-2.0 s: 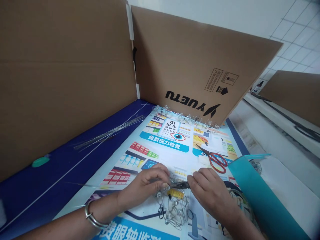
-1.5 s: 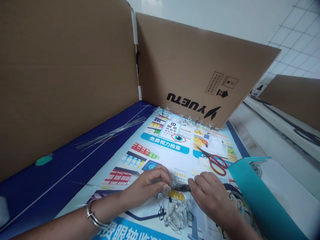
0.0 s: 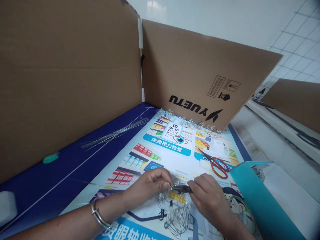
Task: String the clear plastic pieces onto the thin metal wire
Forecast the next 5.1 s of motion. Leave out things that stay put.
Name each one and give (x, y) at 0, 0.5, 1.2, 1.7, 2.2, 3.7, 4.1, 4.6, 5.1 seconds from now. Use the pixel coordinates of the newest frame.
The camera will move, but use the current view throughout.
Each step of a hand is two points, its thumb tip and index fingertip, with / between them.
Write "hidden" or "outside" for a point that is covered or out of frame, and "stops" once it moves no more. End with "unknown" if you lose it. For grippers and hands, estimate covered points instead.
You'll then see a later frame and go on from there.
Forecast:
yellow-handled pliers: (186, 189) (188, 190) (188, 197) (189, 201) (186, 200) (185, 196) (184, 197) stops
wire ornament with clear beads: (175, 212) (175, 213) (168, 222) (164, 223) (162, 220) (155, 211) stops
left hand: (171, 185)/(171, 186) (171, 185)/(171, 187) (172, 191)/(171, 196) (172, 192)/(170, 197) (167, 190)/(169, 196) (169, 192)/(166, 192) (168, 194)/(166, 195) (169, 195)/(165, 197) (168, 197)/(165, 197)
right hand: (192, 189)/(188, 186) (191, 189)/(188, 187) (191, 198)/(195, 203) (193, 203)/(196, 208) (192, 205)/(192, 207) (188, 198)/(188, 199) (185, 199)/(187, 199) (189, 196)/(187, 192) (190, 196)/(186, 190)

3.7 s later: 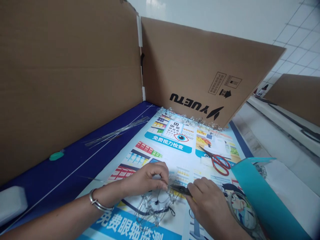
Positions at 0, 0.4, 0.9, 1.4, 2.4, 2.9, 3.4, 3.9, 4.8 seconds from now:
right hand: (189, 194)/(189, 195) (186, 194)/(188, 194) (190, 191)/(188, 188) (191, 192)/(187, 186) (188, 190)/(189, 192) (187, 192)/(188, 193) (188, 193)/(190, 195) (185, 194)/(186, 197) (185, 196)/(188, 198)

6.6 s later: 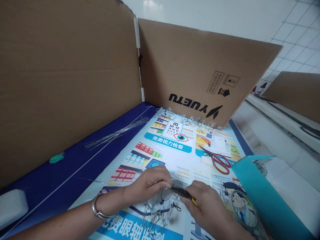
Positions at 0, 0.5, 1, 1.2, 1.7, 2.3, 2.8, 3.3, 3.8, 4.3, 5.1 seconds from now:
wire ornament with clear beads: (159, 207) (160, 207) (157, 209) (156, 209) (154, 210) (151, 210) (156, 208) (159, 210) (165, 211) (166, 212) (160, 205)

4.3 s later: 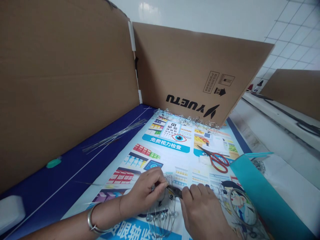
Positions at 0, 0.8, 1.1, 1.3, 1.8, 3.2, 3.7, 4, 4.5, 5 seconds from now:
yellow-handled pliers: (178, 193) (183, 190) (186, 189) (185, 191) (183, 194) (196, 176) stops
wire ornament with clear beads: (162, 212) (157, 205) (157, 205) (155, 207) (155, 209) (165, 185) (166, 191) (167, 182) (171, 178) (173, 177)
left hand: (165, 182)/(162, 189) (165, 178)/(164, 184) (165, 179)/(164, 184) (166, 179)/(165, 183) (167, 182)/(166, 185) (160, 165)/(161, 165) (162, 173)/(164, 174) (161, 172)/(163, 172) (164, 182)/(164, 182) (167, 182)/(169, 186)
right hand: (184, 199)/(184, 198) (187, 194)/(187, 195) (190, 193)/(190, 194) (189, 195)/(189, 196) (187, 198)/(186, 199) unknown

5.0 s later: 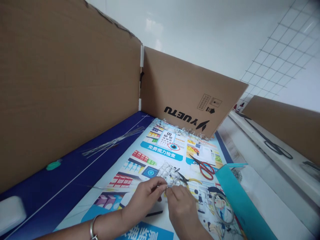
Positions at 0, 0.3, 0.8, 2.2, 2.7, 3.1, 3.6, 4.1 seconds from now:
left hand: (166, 184)/(166, 188) (167, 186)/(165, 187) (156, 184)/(162, 181) (161, 185)/(164, 186) (159, 175)/(161, 177) (160, 180)/(163, 181) (161, 183)/(162, 184) (162, 187)/(165, 188)
right hand: (171, 194)/(166, 193) (169, 195)/(165, 194) (170, 197)/(164, 193) (188, 214)/(183, 212) (172, 197)/(170, 199) (174, 188)/(170, 189) (173, 187)/(168, 184) (173, 185)/(170, 188)

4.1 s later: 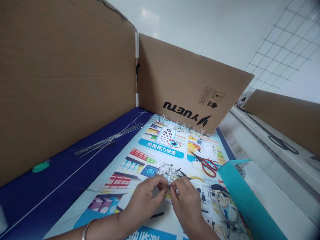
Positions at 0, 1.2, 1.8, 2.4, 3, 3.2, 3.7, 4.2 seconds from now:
left hand: (163, 188)/(167, 190) (166, 185)/(165, 188) (164, 187)/(170, 187) (163, 180)/(165, 184) (163, 180)/(165, 183) (162, 180)/(164, 184) (163, 180)/(165, 184) (162, 178)/(163, 182)
right hand: (176, 185)/(172, 188) (173, 186)/(169, 185) (173, 187)/(169, 184) (185, 178)/(181, 178) (188, 179)/(186, 176) (190, 178)/(187, 178) (185, 178)/(181, 175) (184, 178)/(179, 180)

